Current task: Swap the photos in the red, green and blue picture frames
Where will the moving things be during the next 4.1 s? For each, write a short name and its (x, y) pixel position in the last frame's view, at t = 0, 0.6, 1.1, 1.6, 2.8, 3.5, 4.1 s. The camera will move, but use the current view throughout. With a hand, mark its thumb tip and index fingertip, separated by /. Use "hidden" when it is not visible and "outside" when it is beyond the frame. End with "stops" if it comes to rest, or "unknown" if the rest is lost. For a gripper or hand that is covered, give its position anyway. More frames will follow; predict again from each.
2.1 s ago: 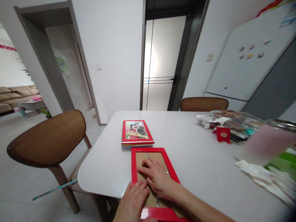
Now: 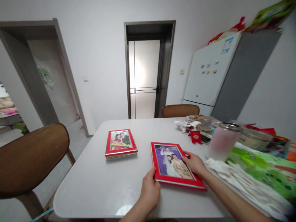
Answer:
red picture frame with couple photo: (121, 141) (120, 141) (119, 164) (126, 193) (128, 190) (127, 190) (126, 190)
photo of couple in red dress and dark suit: (121, 140) (119, 140) (120, 161) hidden hidden hidden hidden
left hand: (158, 181)/(161, 166) (123, 160)/(122, 157) (112, 170)/(112, 163) outside/(147, 201) (111, 197)/(112, 179) stops
right hand: (182, 155)/(181, 151) (131, 154)/(129, 145) (125, 175)/(125, 162) (139, 176)/(134, 166) (136, 172)/(132, 170) (116, 178)/(116, 176) (131, 209)/(121, 205)

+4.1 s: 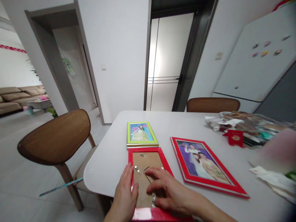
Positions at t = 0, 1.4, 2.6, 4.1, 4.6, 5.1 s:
red picture frame with couple photo: (152, 181) (155, 181) (159, 180) (161, 182) stops
brown backing board with flush stand: (151, 179) (112, 174) (105, 179) stops
photo of couple in red dress and dark suit: hidden (153, 178) (142, 163) (125, 171) (147, 172) (160, 179)
left hand: (135, 183)/(134, 166) (101, 170)/(102, 174) (141, 188)/(142, 167) (119, 193)/(127, 177) (132, 178)/(132, 170) (146, 206)/(147, 184)
right hand: (158, 201)/(147, 194) (165, 170)/(163, 160) (168, 163)/(168, 149) (166, 170)/(161, 160) (163, 164)/(157, 158) (166, 163)/(158, 153)

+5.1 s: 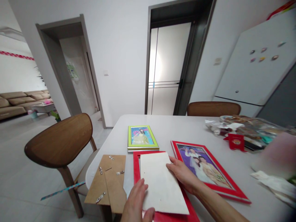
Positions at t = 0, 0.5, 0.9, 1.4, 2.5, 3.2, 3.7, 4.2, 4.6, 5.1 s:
red picture frame with couple photo: (159, 185) (159, 185) (159, 184) (159, 184) (157, 180) stops
brown backing board with flush stand: (108, 179) (108, 179) (110, 178) (141, 181) (157, 177) (157, 176) (156, 178) (153, 178) stops
left hand: (147, 209)/(148, 187) (145, 221)/(144, 190) (97, 199)/(106, 182) (133, 208)/(141, 195) outside/(154, 202) outside/(153, 207) outside/(153, 207) outside/(151, 208) outside/(152, 207) outside/(152, 207)
right hand: (166, 167)/(159, 157) (163, 166)/(164, 161) (130, 192)/(128, 176) (159, 207)/(149, 184) (170, 177)/(165, 170) (168, 213)/(155, 202) outside/(155, 203) outside/(156, 208) (147, 175)/(141, 173) (148, 164)/(144, 162)

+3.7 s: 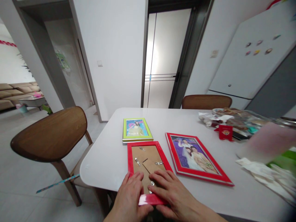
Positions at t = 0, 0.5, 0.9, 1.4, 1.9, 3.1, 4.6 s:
red picture frame with couple photo: (149, 170) (148, 170) (149, 170) (150, 171) (149, 171) (196, 149) (195, 154)
left hand: (149, 210)/(146, 194) (147, 211)/(144, 194) (148, 213)/(145, 194) (147, 214)/(145, 194) (151, 212)/(149, 187) (192, 179)/(181, 160) (134, 153)/(135, 143)
right hand: (161, 208)/(148, 190) (162, 208)/(149, 194) (141, 165)/(135, 163) (142, 155)/(138, 153) (142, 144)/(143, 147) (211, 147)/(204, 142) unknown

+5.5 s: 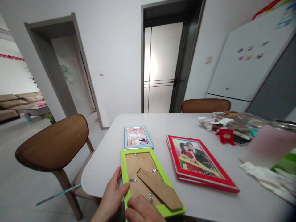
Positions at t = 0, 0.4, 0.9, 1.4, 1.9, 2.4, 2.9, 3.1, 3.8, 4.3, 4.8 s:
brown backing board with raised stand: (146, 177) (144, 176) (144, 176) (145, 177) (143, 177) (142, 176) (142, 177) (143, 177) (133, 175) (131, 174) (117, 173)
right hand: (128, 214)/(126, 215) (151, 176)/(145, 169) (155, 165)/(152, 166) (138, 156)/(136, 156) (130, 175)/(131, 172) (147, 199)/(140, 193) (144, 186)/(141, 182) (150, 192)/(146, 178) (150, 176)/(146, 166) (182, 176)/(173, 173) (161, 181)/(150, 177)

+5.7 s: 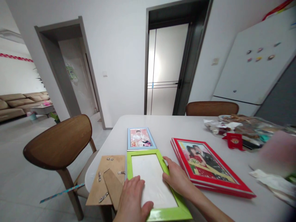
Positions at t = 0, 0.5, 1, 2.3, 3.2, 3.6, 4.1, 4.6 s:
lime green picture frame: (152, 182) (157, 177) (159, 182) (159, 183) (157, 182) (158, 180) (158, 180) (155, 181)
brown backing board with raised stand: (109, 179) (109, 179) (109, 179) (109, 179) (109, 179) (111, 178) (118, 174) (155, 178)
photo of woman in pale gown on blue: (151, 180) (144, 169) (129, 183) (148, 174) (156, 179) (157, 178) (157, 178) hidden
left hand: (151, 205)/(147, 184) (154, 195)/(156, 172) (112, 199)/(111, 182) (139, 178)/(138, 169) (139, 213)/(142, 187) (99, 201)/(105, 182) (110, 193)/(111, 177) (157, 208)/(158, 184)
right hand: (168, 173)/(163, 156) (165, 165)/(164, 148) (172, 173)/(166, 164) (161, 166)/(155, 157) (164, 166)/(164, 161) (119, 204)/(120, 184) (127, 196)/(122, 173) (177, 200)/(168, 182)

